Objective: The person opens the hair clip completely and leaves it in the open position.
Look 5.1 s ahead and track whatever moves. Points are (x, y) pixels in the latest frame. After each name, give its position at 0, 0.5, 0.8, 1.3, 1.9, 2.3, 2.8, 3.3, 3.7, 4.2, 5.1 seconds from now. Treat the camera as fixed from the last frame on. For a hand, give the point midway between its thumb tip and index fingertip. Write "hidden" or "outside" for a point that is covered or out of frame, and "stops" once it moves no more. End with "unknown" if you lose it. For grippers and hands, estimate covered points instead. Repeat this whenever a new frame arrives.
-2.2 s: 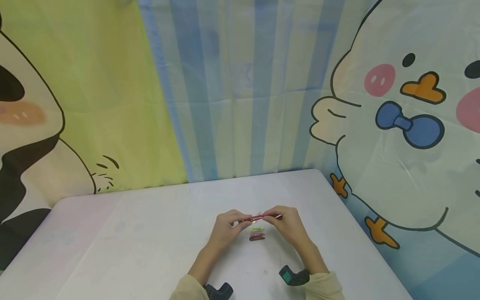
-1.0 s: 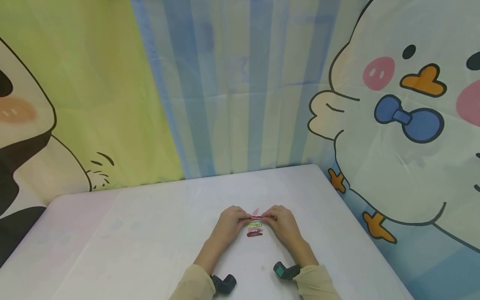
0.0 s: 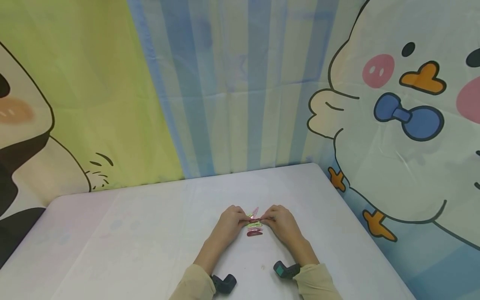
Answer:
light green hair clip: (251, 216) (251, 216) (251, 216) (251, 216) (246, 217) (247, 218) (248, 214) (252, 211) (254, 212) (252, 217) (254, 241)
left hand: (247, 222) (247, 222) (247, 222) (236, 214) (241, 220) (241, 220) (241, 216) (246, 214) (247, 214) (246, 216) (247, 240)
right hand: (260, 222) (260, 223) (261, 223) (263, 217) (263, 216) (263, 216) (260, 213) (258, 211) (258, 211) (257, 217) (259, 238)

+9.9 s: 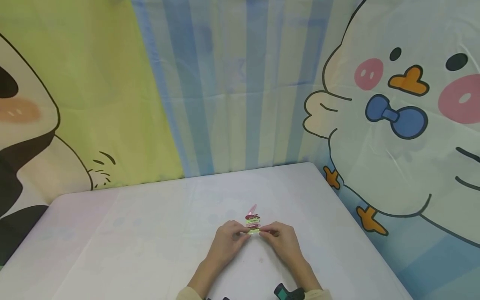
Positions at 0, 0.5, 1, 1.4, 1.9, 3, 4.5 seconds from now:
left hand: (248, 235) (248, 237) (247, 237) (247, 237) (247, 237) (240, 215) (251, 210)
right hand: (258, 233) (258, 235) (258, 236) (258, 236) (259, 235) (267, 219) (254, 208)

